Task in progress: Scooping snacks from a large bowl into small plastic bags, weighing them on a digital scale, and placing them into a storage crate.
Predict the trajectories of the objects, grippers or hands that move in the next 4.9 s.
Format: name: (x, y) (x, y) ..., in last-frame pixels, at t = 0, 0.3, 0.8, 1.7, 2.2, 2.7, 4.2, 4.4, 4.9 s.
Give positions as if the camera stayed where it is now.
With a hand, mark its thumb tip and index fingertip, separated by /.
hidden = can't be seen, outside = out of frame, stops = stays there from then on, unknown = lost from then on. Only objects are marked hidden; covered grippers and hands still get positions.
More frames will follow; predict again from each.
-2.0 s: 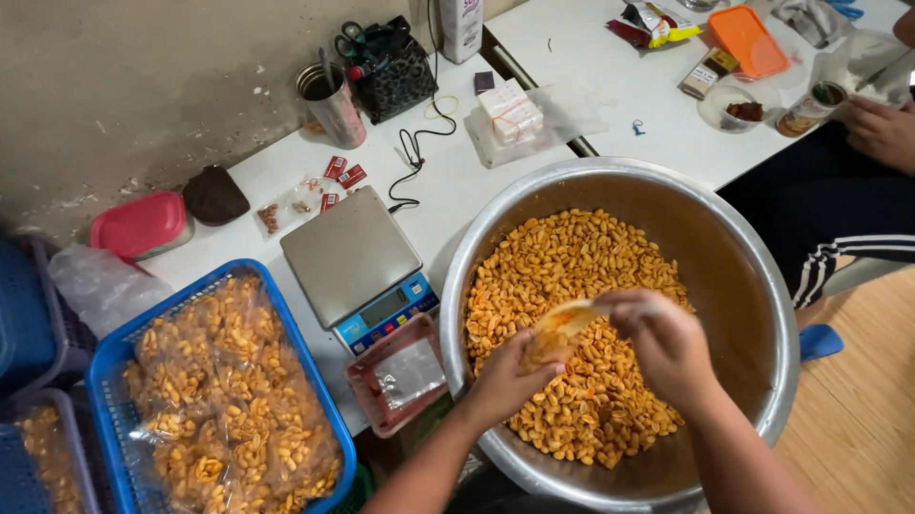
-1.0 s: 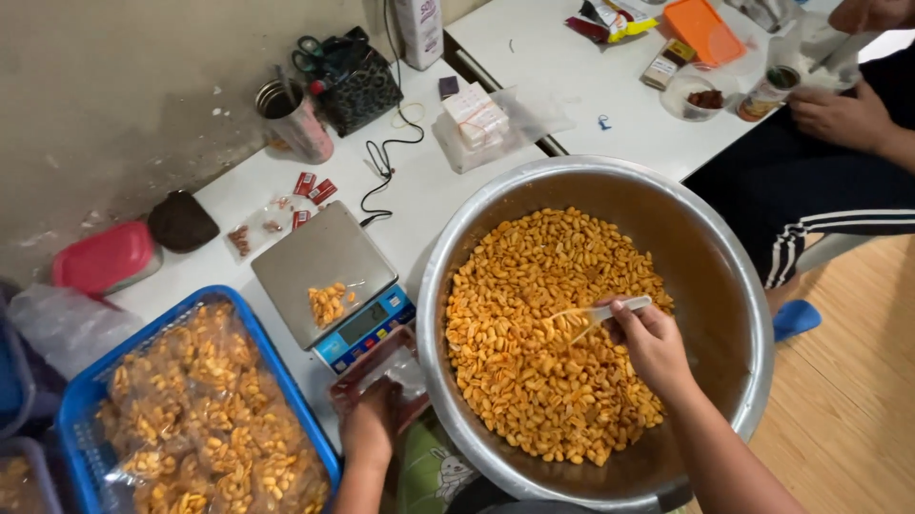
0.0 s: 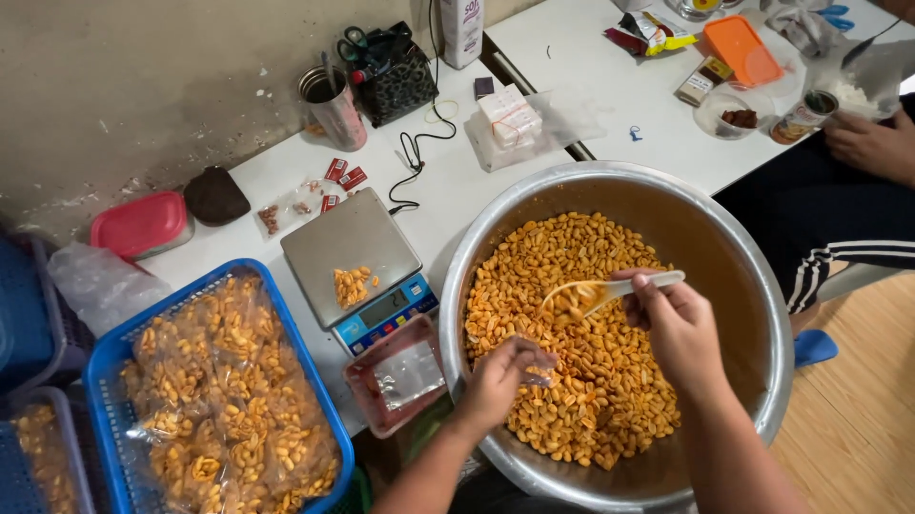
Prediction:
white plastic spoon: (603, 291) (607, 290) (592, 318) (635, 305) (644, 316) (621, 338) (657, 307) (661, 309) (668, 292)
small clear snack bag: (353, 286) (353, 286) (353, 286) (371, 295) (521, 358) (427, 320) (328, 274) (310, 290) (247, 345)
small clear snack bag: (532, 366) (533, 356) (536, 347) (339, 254) (339, 254) (339, 254) (427, 288) (335, 268) hidden
left hand: (533, 363)/(541, 355) (545, 363)/(539, 352) (553, 362)/(551, 334) (374, 300)/(370, 295) (506, 340)/(511, 327) (429, 325)/(441, 318) (424, 284)/(446, 289) (344, 258)/(349, 254) (229, 346)/(244, 338)
right hand: (639, 282)/(614, 281) (644, 274)/(617, 278) (626, 332)/(597, 319) (668, 306)/(656, 299) (678, 314)/(663, 308) (641, 328)/(627, 330) (693, 297)/(675, 292) (697, 297)/(679, 293) (705, 277)/(688, 270)

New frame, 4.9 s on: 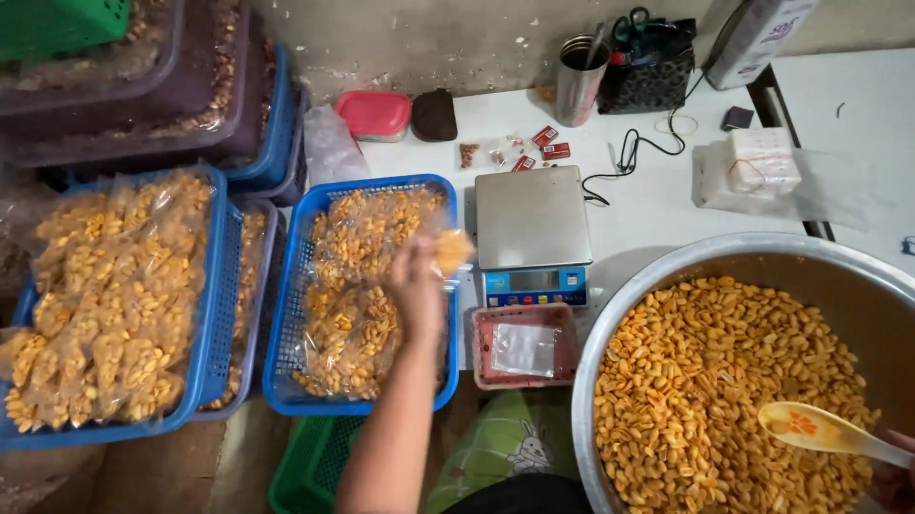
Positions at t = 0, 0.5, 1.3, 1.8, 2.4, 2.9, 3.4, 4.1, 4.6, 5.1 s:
white plastic spoon: (841, 435) (911, 503) (789, 426) (812, 402) (796, 443) (786, 414) (793, 410) (826, 390) (852, 416) (853, 433)
small clear snack bag: hidden hidden (575, 309) (706, 409) (606, 307) (544, 244) stops
small clear snack bag: hidden hidden hidden hidden hidden hidden (581, 326) (692, 402) (665, 325) (545, 210)
left hand: (427, 244)/(437, 244) (537, 320)/(536, 309) (559, 296)/(579, 290) (718, 435)/(717, 409) (583, 247)/(584, 244) (539, 348)/(536, 353) (562, 309)/(588, 315) (704, 412)/(698, 410) (639, 311)/(667, 339) (556, 254)/(556, 249)
right hand: (909, 447)/(884, 427) outside (840, 439)/(807, 425) (871, 434)/(840, 439) (803, 436)/(774, 440) (839, 426)/(802, 411) (848, 420)/(812, 407) (892, 409)/(849, 388) (895, 449)/(880, 425) (906, 455)/(887, 436)

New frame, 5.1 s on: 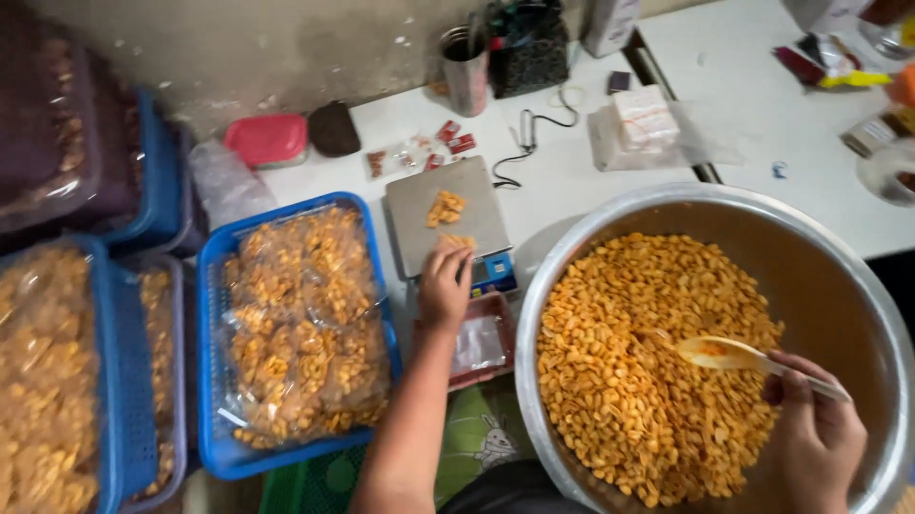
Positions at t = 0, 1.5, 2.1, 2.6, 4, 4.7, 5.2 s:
white plastic spoon: (752, 360) (678, 335) (710, 315) (687, 316) (723, 331) (742, 345) (759, 355)
small clear snack bag: (446, 208) (446, 208) (446, 208) (446, 208) (608, 362) (463, 223) (435, 240)
small clear snack bag: hidden (478, 298) (595, 355) (602, 363) (443, 237) (530, 304) (593, 352)
left hand: (469, 254)/(468, 249) (472, 292)/(473, 284) (607, 359)/(611, 352) (617, 373)/(625, 359) (628, 385)/(624, 323) (467, 227)/(450, 201) (586, 337)/(593, 307)
right hand: (795, 369)/(778, 356) (713, 328)/(688, 329) (758, 316)/(724, 307) (732, 311)/(703, 307) (761, 341)/(745, 328) (787, 352)/(770, 337) (808, 362)/(784, 348)

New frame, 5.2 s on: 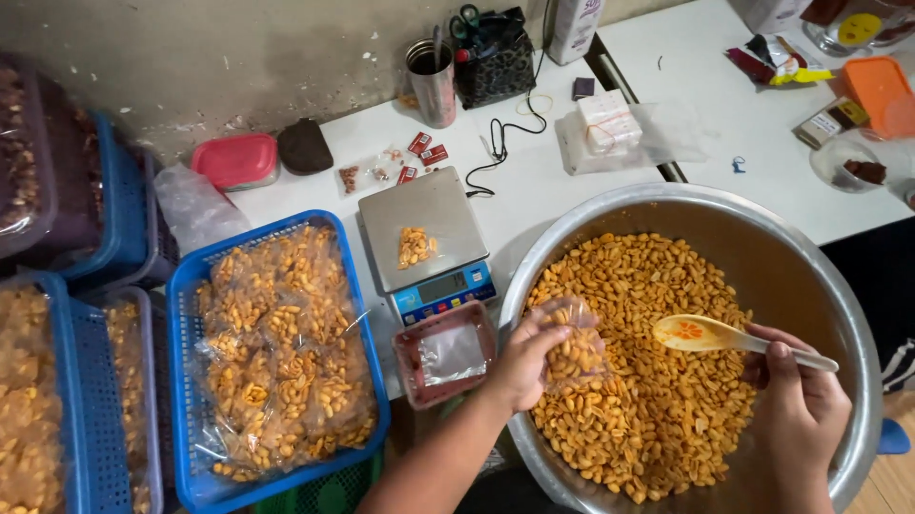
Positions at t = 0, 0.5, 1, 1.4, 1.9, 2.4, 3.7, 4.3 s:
white plastic spoon: (732, 338) (749, 348) (710, 338) (686, 333) (662, 327) (664, 326) (634, 309) (645, 310)
small clear snack bag: (416, 246) (416, 246) (377, 262) hidden hidden hidden hidden hidden
small clear snack bag: (575, 347) (453, 243) hidden hidden hidden hidden hidden hidden
small clear snack bag: hidden hidden hidden hidden hidden (472, 319) (417, 244) (417, 244)
left hand: (567, 333)/(572, 303) (455, 241)/(463, 238) (352, 254)/(356, 253) (216, 322)/(231, 310) (446, 364)/(454, 352) (472, 293)/(490, 303) (464, 345)/(462, 327) (440, 313)/(440, 311)
right hand: (777, 342)/(755, 330) (794, 351)/(772, 338) unknown

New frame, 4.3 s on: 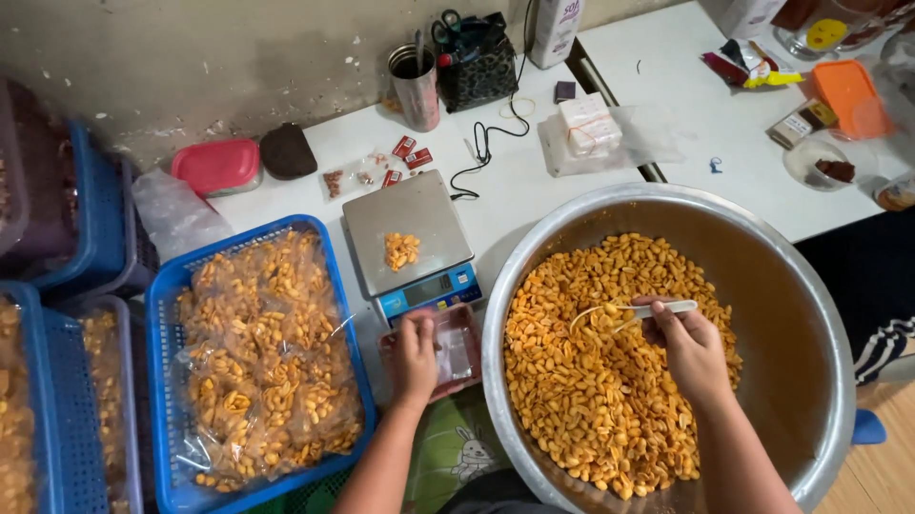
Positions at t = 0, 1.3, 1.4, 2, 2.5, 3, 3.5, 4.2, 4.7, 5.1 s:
white plastic spoon: (629, 313) (689, 304) (693, 313) (678, 315) (675, 304) (693, 321) (715, 306) (638, 298) (642, 319) (662, 305)
small clear snack bag: (402, 250) (402, 250) (409, 254) (466, 287) (570, 359) (393, 211) hidden hidden hidden hidden
small clear snack bag: (433, 340) (487, 260) (436, 214) (401, 220) (401, 220) hidden hidden hidden hidden hidden
small clear snack bag: hidden hidden hidden hidden hidden hidden hidden hidden (450, 314) (566, 353)
left hand: (427, 319)/(427, 318) (470, 255)/(491, 264) (438, 214)/(446, 213) (463, 281)/(457, 261) (587, 371)/(590, 332) (415, 235)/(410, 212) (166, 298)/(155, 298) (450, 349)/(436, 339) (441, 315)/(448, 293) (577, 367)/(565, 358)
right hand: (657, 305)/(638, 303) (731, 295)/(705, 291) (731, 304)/(706, 303) (713, 308)/(688, 305) (712, 297)/(688, 291) (729, 311)/(707, 307) (712, 284)/(714, 297) (641, 300)/(622, 295) (670, 309)/(650, 317) (697, 294)/(677, 295)

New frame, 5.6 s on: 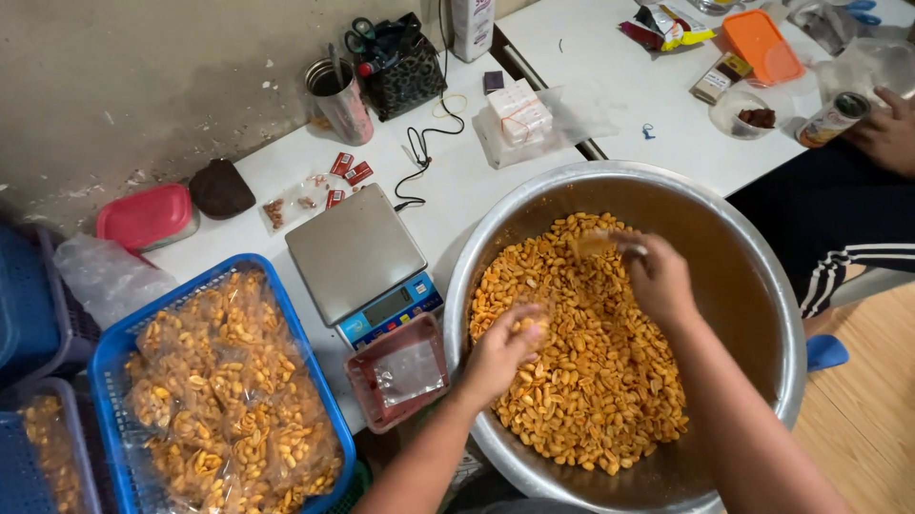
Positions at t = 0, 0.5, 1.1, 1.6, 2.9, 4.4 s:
white plastic spoon: (608, 243) (607, 306) (597, 297) (603, 277) (631, 285) (623, 299)
small clear snack bag: (529, 327) (349, 262) (346, 275) (346, 275) (393, 287) hidden
small clear snack bag: hidden hidden (374, 328) (518, 342) (330, 252) (286, 389)
left hand: (538, 331)/(536, 308) (385, 282)/(360, 253) (368, 324)/(376, 305) (537, 344)/(534, 339) (359, 274)/(378, 261) (265, 387)/(256, 376)
right hand: (626, 258)/(613, 247) (628, 297)/(614, 303) (621, 283)/(607, 286) (636, 270)/(613, 269) (665, 276)/(645, 273) (648, 285)/(636, 286)

